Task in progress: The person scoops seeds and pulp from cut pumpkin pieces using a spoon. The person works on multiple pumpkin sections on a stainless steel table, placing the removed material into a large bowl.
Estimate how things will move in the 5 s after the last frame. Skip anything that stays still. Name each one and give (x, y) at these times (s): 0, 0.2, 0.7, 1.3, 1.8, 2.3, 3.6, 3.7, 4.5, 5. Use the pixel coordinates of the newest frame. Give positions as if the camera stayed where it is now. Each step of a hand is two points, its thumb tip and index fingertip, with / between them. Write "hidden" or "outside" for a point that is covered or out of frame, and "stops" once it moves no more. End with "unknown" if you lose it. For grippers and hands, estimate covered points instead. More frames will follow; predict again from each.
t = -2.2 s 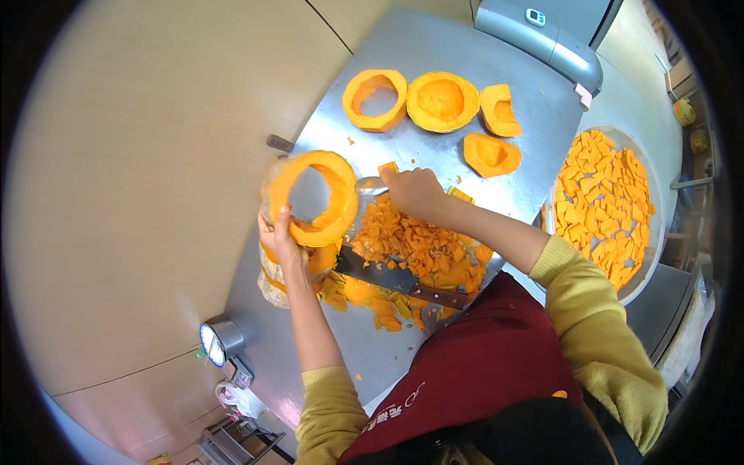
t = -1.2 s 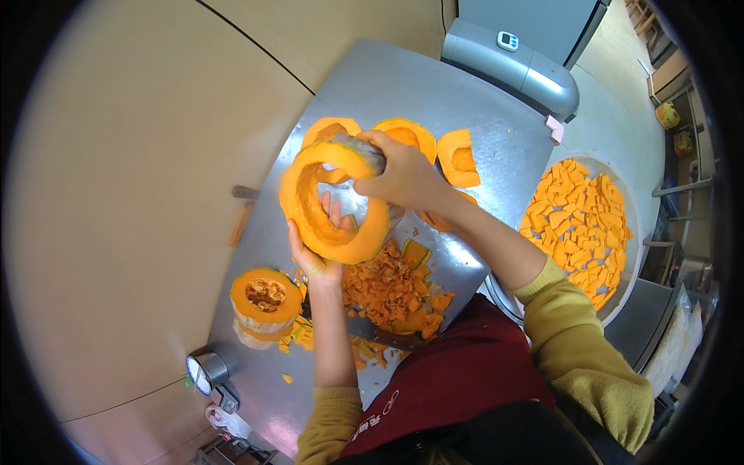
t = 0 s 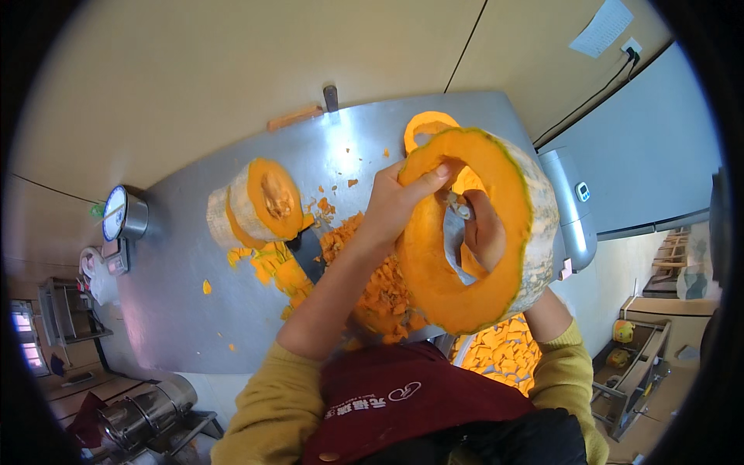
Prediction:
hollow pumpkin ring with rind: (477, 229) (469, 234) (455, 245) (445, 245) (444, 243) (447, 250) (469, 203) (488, 167) (485, 132) (482, 136)
thick pumpkin ring with seeds and pulp: (267, 201) (267, 201) (267, 201) (267, 201) (267, 201) (267, 201) (267, 201) (267, 201) (285, 189) (339, 160)
metal spoon: (460, 208) (448, 237) (458, 272) (451, 243) (449, 241) (436, 243) (512, 176) (512, 171) (516, 143) (354, 147)
left hand: (446, 168)/(446, 163) (441, 174)/(444, 170) (443, 187)/(446, 179) (449, 196)/(449, 180) (443, 202)/(448, 165) (454, 220)/(461, 171) (463, 189)/(439, 126) (430, 176)/(398, 108) (278, 182)/(262, 155) (344, 139)/(333, 116)
right hand: (466, 218)/(462, 203) (463, 237)/(455, 227) (457, 263)/(449, 247) (448, 244)/(440, 237) (448, 257)/(439, 241) (442, 245)/(442, 244) (495, 205)/(497, 177) (517, 175)/(514, 165) (511, 148)/(515, 147) (371, 160)/(371, 154)

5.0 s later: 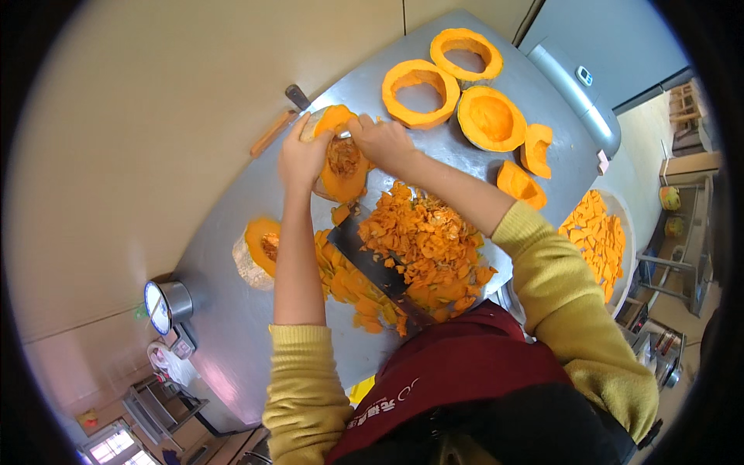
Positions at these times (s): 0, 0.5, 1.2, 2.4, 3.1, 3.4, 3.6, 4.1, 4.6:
thick pumpkin ring with seeds and pulp: (336, 155) (351, 148) (355, 146) (361, 147) stops
metal spoon: (344, 133) (369, 169) (351, 151) (367, 146) (352, 138) (343, 171) (354, 144) (360, 152) (367, 180)
left hand: (329, 132)/(307, 115) (350, 135)/(328, 114) (345, 133)/(323, 115) (350, 134)/(329, 114) (346, 137)/(326, 118) (343, 139)/(324, 118) (349, 142)/(330, 121) (351, 146)/(331, 124) (351, 149)/(332, 128)
right hand: (368, 137)/(364, 131) (375, 178)/(374, 174) (365, 168)/(370, 165) (384, 163)/(386, 152) (366, 147)/(370, 143) (365, 184)/(365, 184) (372, 163)/(374, 161) (380, 163)/(383, 159) (377, 183)/(373, 185)

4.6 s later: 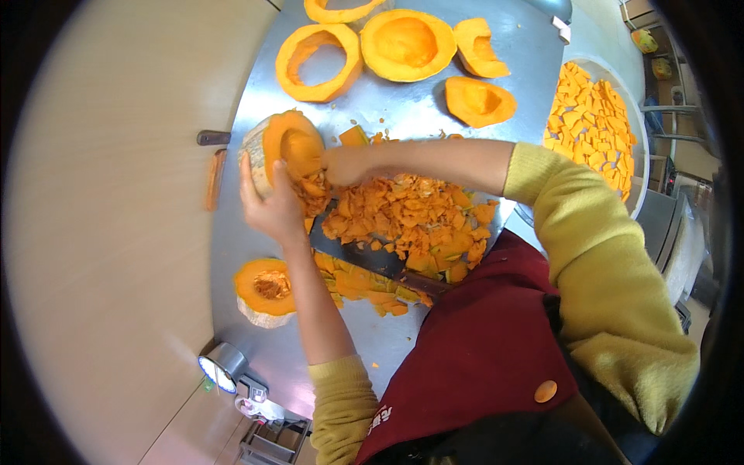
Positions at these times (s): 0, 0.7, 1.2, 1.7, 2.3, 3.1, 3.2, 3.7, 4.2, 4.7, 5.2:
thick pumpkin ring with seeds and pulp: (285, 159) (285, 171) (286, 164) (297, 143) (304, 150) (307, 145) (309, 145) (309, 146) (306, 153) (291, 156) (293, 157)
metal spoon: (319, 174) (312, 187) (289, 158) (308, 166) (328, 173) (325, 144) (323, 162) (333, 165) (332, 177) (313, 134) (310, 133)
left hand: (275, 164)/(246, 155) (283, 192)/(242, 188) (287, 161)/(246, 138) (299, 135)/(257, 122) (294, 144)/(256, 138) (307, 144)/(266, 135) (305, 143)/(265, 136) (306, 145)/(267, 139) (298, 154)/(260, 150) (280, 166)/(243, 156) (285, 143)/(253, 131)
right hand: (329, 172)/(328, 174) (329, 194)/(337, 200) (308, 157)/(308, 152) (315, 137)/(320, 134) (338, 183)/(342, 184) (343, 149)/(345, 146) (342, 176)/(346, 178) (346, 166)/(351, 165) (347, 182)/(350, 185) (341, 140)/(337, 130) (334, 138)/(332, 131)

